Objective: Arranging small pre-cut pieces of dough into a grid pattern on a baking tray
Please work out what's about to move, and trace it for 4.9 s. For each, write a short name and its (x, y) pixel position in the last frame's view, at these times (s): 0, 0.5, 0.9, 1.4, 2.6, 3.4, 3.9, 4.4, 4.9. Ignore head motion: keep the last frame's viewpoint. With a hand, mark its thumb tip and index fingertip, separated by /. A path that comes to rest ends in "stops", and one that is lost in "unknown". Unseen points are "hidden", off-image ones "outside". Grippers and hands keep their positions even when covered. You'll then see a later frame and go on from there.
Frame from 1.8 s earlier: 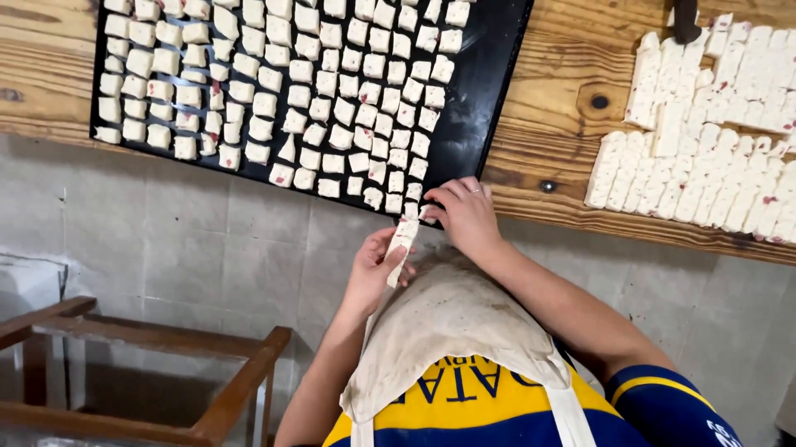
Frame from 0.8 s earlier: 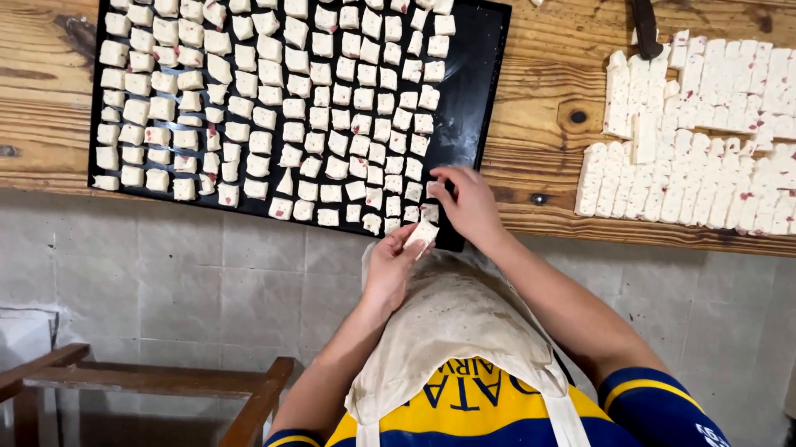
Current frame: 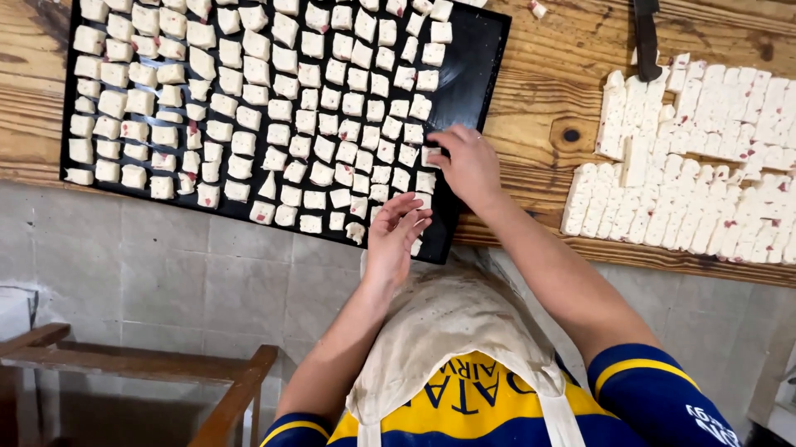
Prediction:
speckled dough strip: (578, 199) (583, 201) (585, 186) (438, 202) (430, 142) (455, 26) (466, 22) stops
speckled dough strip: (611, 114) (611, 114) (611, 114) (611, 114) (611, 114) (611, 114) (611, 114) (613, 118) (590, 173)
left hand: (416, 212)/(413, 196) (572, 222)/(567, 185) (585, 200)/(581, 186) (444, 201)/(441, 184) (434, 130)/(433, 115) (435, 104)/(426, 82) (436, 136)/(432, 124) (604, 155)/(590, 114) (585, 189)/(586, 163)
right hand: (428, 156)/(433, 136) (592, 197)/(597, 177) (603, 174)/(598, 160) (438, 129)/(446, 109) (438, 103)/(440, 95) outside/(458, 2) (486, 10)/outside (621, 115)/(636, 94) (623, 159)/(616, 145)

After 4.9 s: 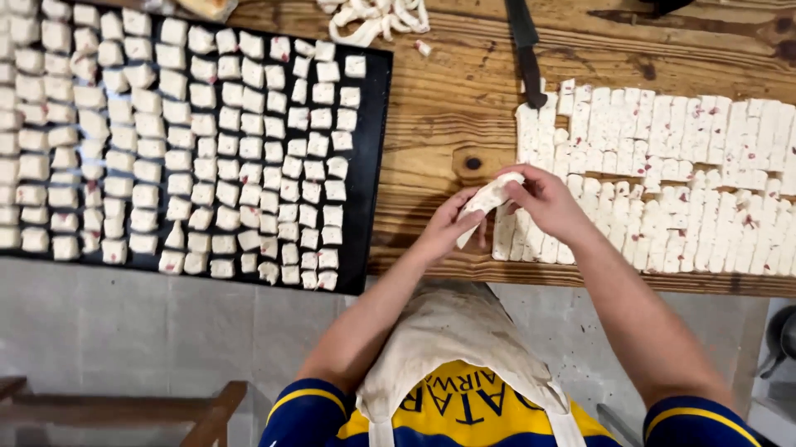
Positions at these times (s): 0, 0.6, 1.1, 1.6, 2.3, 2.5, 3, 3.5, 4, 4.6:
speckled dough strip: (488, 199) (327, 304) (338, 308) (337, 292) (348, 258) (359, 216) (362, 182) stops
speckled dough strip: (504, 232) (504, 232) (504, 232) (504, 232) (504, 232) (504, 232) (504, 232) (513, 221) (381, 245) (331, 204)
left hand: (481, 215)/(483, 188) (323, 316)/(321, 297) (336, 314)/(336, 297) (328, 303)/(328, 283) (335, 264)/(332, 251) (331, 252)/(329, 233) (455, 247)/(455, 221) (509, 250)/(510, 221) (389, 227)/(390, 215) (322, 180)/(312, 174)
right hand: (502, 186)/(496, 173) (342, 276)/(347, 268) (332, 279)/(335, 272) (340, 256)/(345, 245) (332, 230)/(338, 219) (341, 213)/(344, 208) (492, 207)/(494, 179) (526, 216)/(531, 192) (421, 171)/(420, 157) (344, 165)/(345, 148)

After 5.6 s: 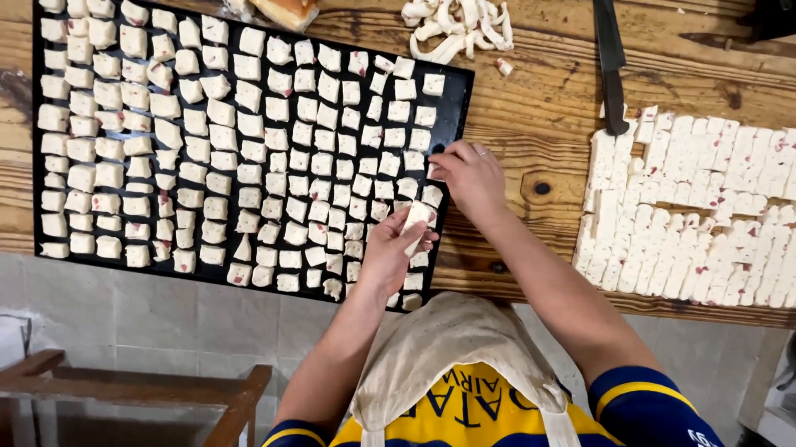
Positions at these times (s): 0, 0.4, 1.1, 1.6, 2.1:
speckled dough strip: (415, 223) (418, 214) (430, 166) (449, 104) (449, 104)
short dough strip: (604, 215) (604, 215) (604, 215) (604, 215) (560, 219)
left hand: (423, 227)/(421, 208) (419, 215)/(417, 197) (433, 176)/(422, 160) (413, 207)/(414, 195) (539, 227)/(541, 200)
right hand: (431, 172)/(434, 160) (435, 154)/(438, 147) (431, 147)/(432, 133) (492, 121)/(505, 102) (579, 210)/(577, 197)

